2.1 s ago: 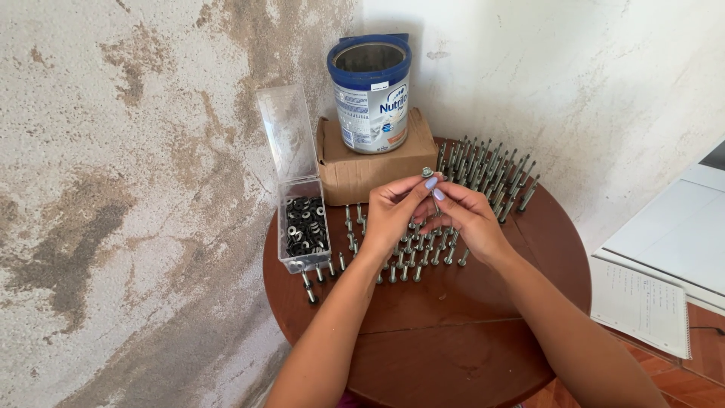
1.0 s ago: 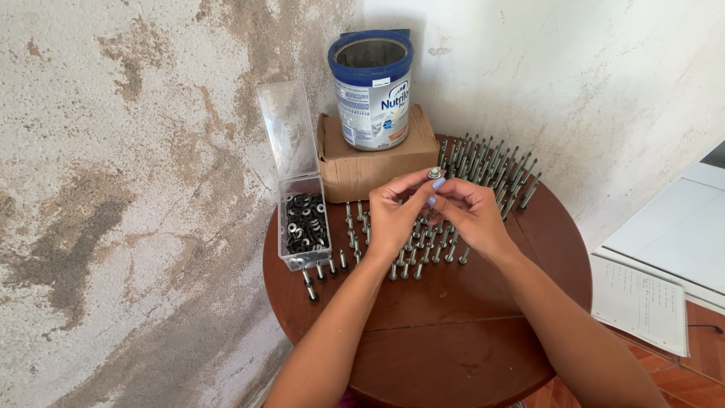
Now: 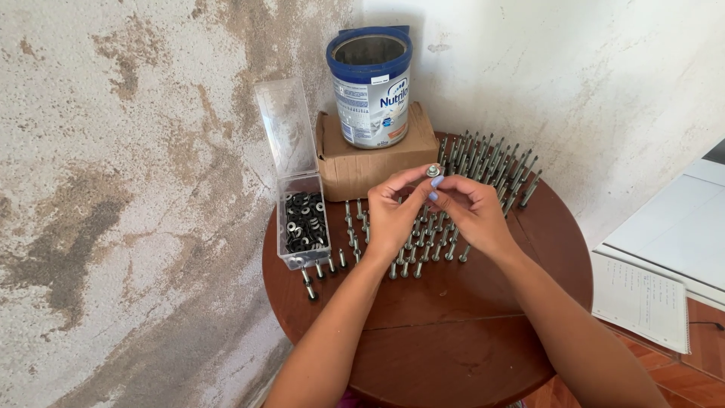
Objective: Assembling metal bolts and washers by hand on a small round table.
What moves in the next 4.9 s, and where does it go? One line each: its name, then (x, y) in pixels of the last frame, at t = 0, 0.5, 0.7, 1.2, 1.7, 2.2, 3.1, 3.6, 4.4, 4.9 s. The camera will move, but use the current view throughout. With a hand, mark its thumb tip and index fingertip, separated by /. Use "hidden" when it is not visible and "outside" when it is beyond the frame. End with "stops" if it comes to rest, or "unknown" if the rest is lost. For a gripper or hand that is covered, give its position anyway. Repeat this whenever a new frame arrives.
metal bolt with washer: (433, 177) (451, 198) (451, 200) (429, 175) (427, 95) (378, 52) hidden hidden hidden hidden
metal bolt with washer: hidden hidden hidden hidden hidden hidden (468, 209) (468, 209) (467, 211) (484, 203)
left hand: (437, 180)/(432, 164) (455, 202)/(458, 184) (454, 204)/(461, 187) (432, 177)/(429, 160) (425, 175)/(420, 160) (433, 188)/(440, 179) (430, 185)/(436, 180) (431, 185)/(435, 181) (431, 186)/(437, 181) (440, 183)/(441, 183)
right hand: (428, 192)/(425, 190) (443, 185)/(444, 177) (445, 185)/(447, 179) (439, 185)/(439, 174) (448, 98)/(444, 91) (394, 44)/(378, 39) (469, 116)/(441, 110) (474, 184)/(468, 178) (472, 201)/(466, 197) (487, 202)/(484, 194)

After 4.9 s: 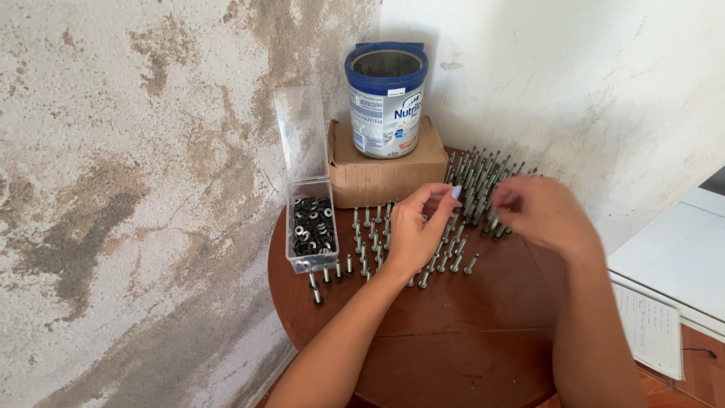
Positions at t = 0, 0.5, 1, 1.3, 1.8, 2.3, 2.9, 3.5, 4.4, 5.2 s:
metal bolt with washer: (495, 215) (437, 166) (430, 177) (432, 179) (432, 184) (433, 181) (436, 180) (439, 182) (455, 193) (437, 181)
left hand: (455, 192)/(456, 193) (441, 180)/(447, 159) (440, 179)/(442, 164) (441, 181)/(445, 171) (441, 182)/(435, 166) (439, 183)/(433, 167) (444, 186)/(438, 170) (447, 187)/(442, 169) (458, 200)/(457, 181) (448, 186)/(440, 167)
right hand: (497, 215)/(494, 207) (459, 184)/(459, 179) (433, 195)/(433, 185) (429, 197)/(425, 188) (426, 200)/(420, 192) (425, 202)/(425, 194) (429, 194)/(426, 187) (428, 197)/(433, 192) (453, 187)/(448, 182) (435, 191)/(442, 184)

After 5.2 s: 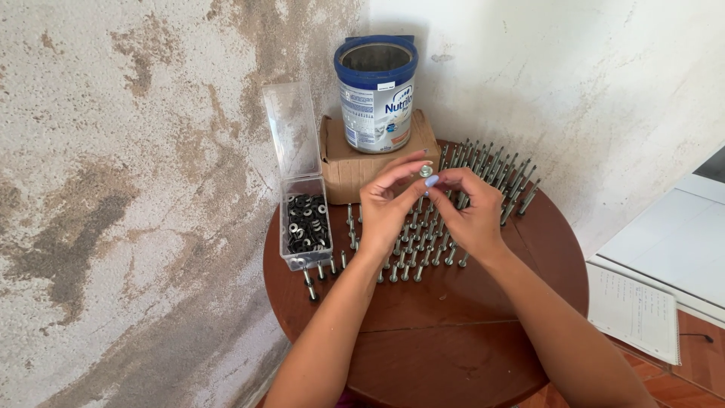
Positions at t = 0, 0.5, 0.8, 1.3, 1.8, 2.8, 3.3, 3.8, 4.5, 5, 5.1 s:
metal bolt with washer: (427, 176) (439, 144) (410, 52) (387, 65) hidden hidden hidden hidden hidden hidden hidden
metal bolt with washer: hidden hidden hidden hidden hidden (492, 218) (492, 218) (495, 225) (427, 171) (408, 168) (408, 170)
left hand: (438, 181)/(430, 162) (436, 180)/(426, 163) (439, 191)/(441, 180) (438, 193)/(441, 184) (435, 193)/(439, 185) (431, 193)/(435, 188) (433, 195)/(436, 190) (433, 195)/(436, 191) (419, 174)/(436, 187) (402, 169)/(406, 161) (402, 169)/(404, 162)
right hand: (426, 186)/(433, 179) (440, 153)/(444, 149) (420, 60)/(420, 59) (391, 55)/(381, 54) (391, 64)/(386, 68) (495, 198)/(492, 187) (503, 213)/(500, 207) (503, 218)/(498, 217) (440, 169)/(433, 167) (435, 179)/(431, 176) (432, 182)/(427, 176)

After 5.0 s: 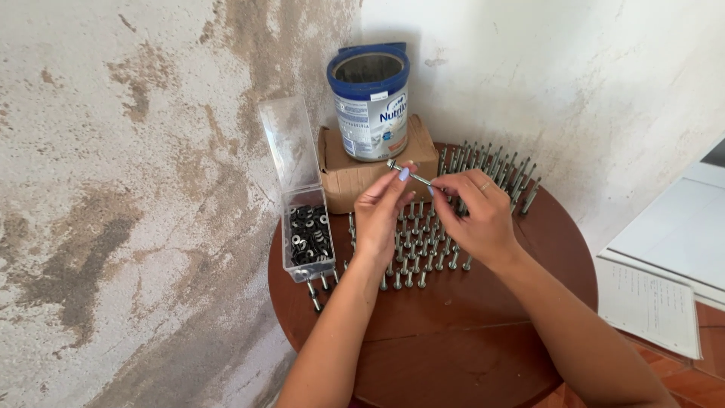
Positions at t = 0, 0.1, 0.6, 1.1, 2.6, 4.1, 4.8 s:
metal bolt with washer: (410, 175) (411, 176) (423, 185) (424, 188) (442, 196) stops
left hand: (405, 176)/(409, 167) (404, 175)/(407, 168) (432, 186)/(428, 177) (434, 189)/(425, 174) (452, 203)/(448, 184) stops
right hand: (438, 184)/(434, 181) (435, 187)/(431, 181) (418, 205)/(414, 193) (418, 206)/(414, 196) (441, 189)/(440, 184) (440, 190)/(439, 189) (439, 190)/(440, 191)

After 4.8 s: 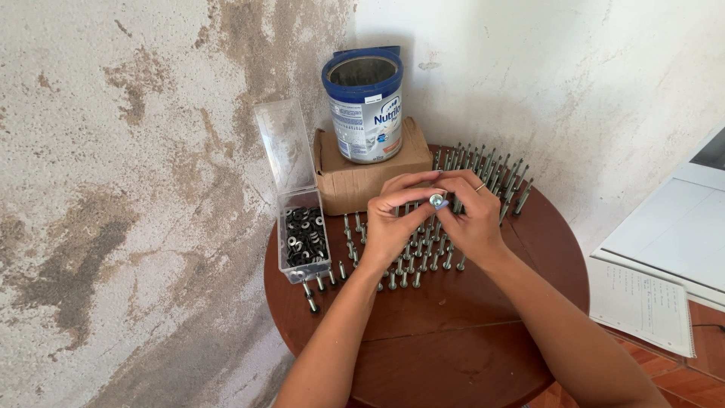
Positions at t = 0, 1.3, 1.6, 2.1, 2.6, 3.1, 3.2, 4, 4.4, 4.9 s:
metal bolt with washer: (437, 201) (415, 163) (382, 83) hidden hidden hidden hidden hidden hidden hidden
metal bolt with washer: (506, 204) (506, 204) (506, 204) (506, 204) (506, 204) (506, 204) (497, 214) (507, 218) (399, 170) (424, 175)
left hand: (444, 204)/(441, 191) (417, 182)/(408, 167) (429, 193)/(429, 186) (433, 198)/(433, 192) (434, 199)/(436, 193) (433, 200)/(434, 195) (432, 200)/(434, 195) (436, 200)/(437, 197) (431, 188)/(430, 179) (421, 184)/(416, 174)
right hand: (433, 191)/(434, 192) (434, 174)/(433, 167) (400, 79)/(397, 77) (383, 69)/(370, 75) (414, 89)/(409, 89) (506, 201)/(504, 194) (506, 202)/(505, 196) (524, 206)/(521, 218) (426, 172)/(420, 169) (413, 197)/(405, 191)

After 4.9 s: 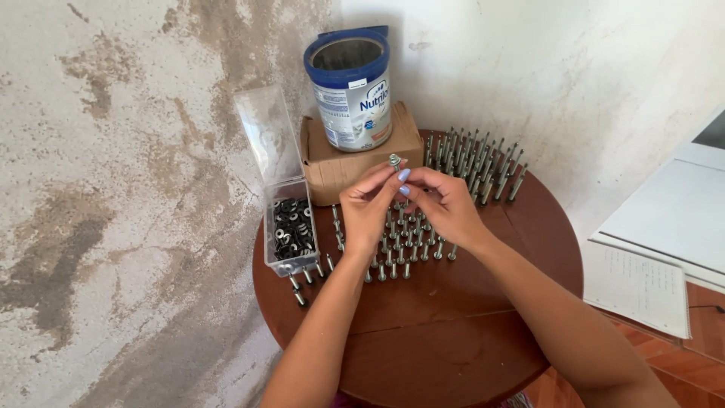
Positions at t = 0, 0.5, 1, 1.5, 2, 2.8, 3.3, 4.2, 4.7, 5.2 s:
metal bolt with washer: (398, 169) (385, 177) (377, 182) (392, 192) (389, 195) (393, 197) (392, 188) (399, 191) (394, 192) (384, 191)
left hand: (407, 173)/(402, 162) (409, 173)/(400, 162) (411, 176)/(405, 165) (424, 189)/(424, 177) (427, 189)/(428, 177) (436, 194)/(434, 178) (428, 188)/(419, 171) (431, 190)/(429, 174) stops
right hand: (400, 187)/(392, 181) (398, 192)/(391, 189) (398, 193)/(402, 189) (420, 181)/(412, 170) (425, 179)/(417, 178) (417, 179)/(427, 184) (423, 177)/(426, 180) (426, 172)/(422, 173) (425, 172)/(430, 178) (424, 173)/(419, 166)

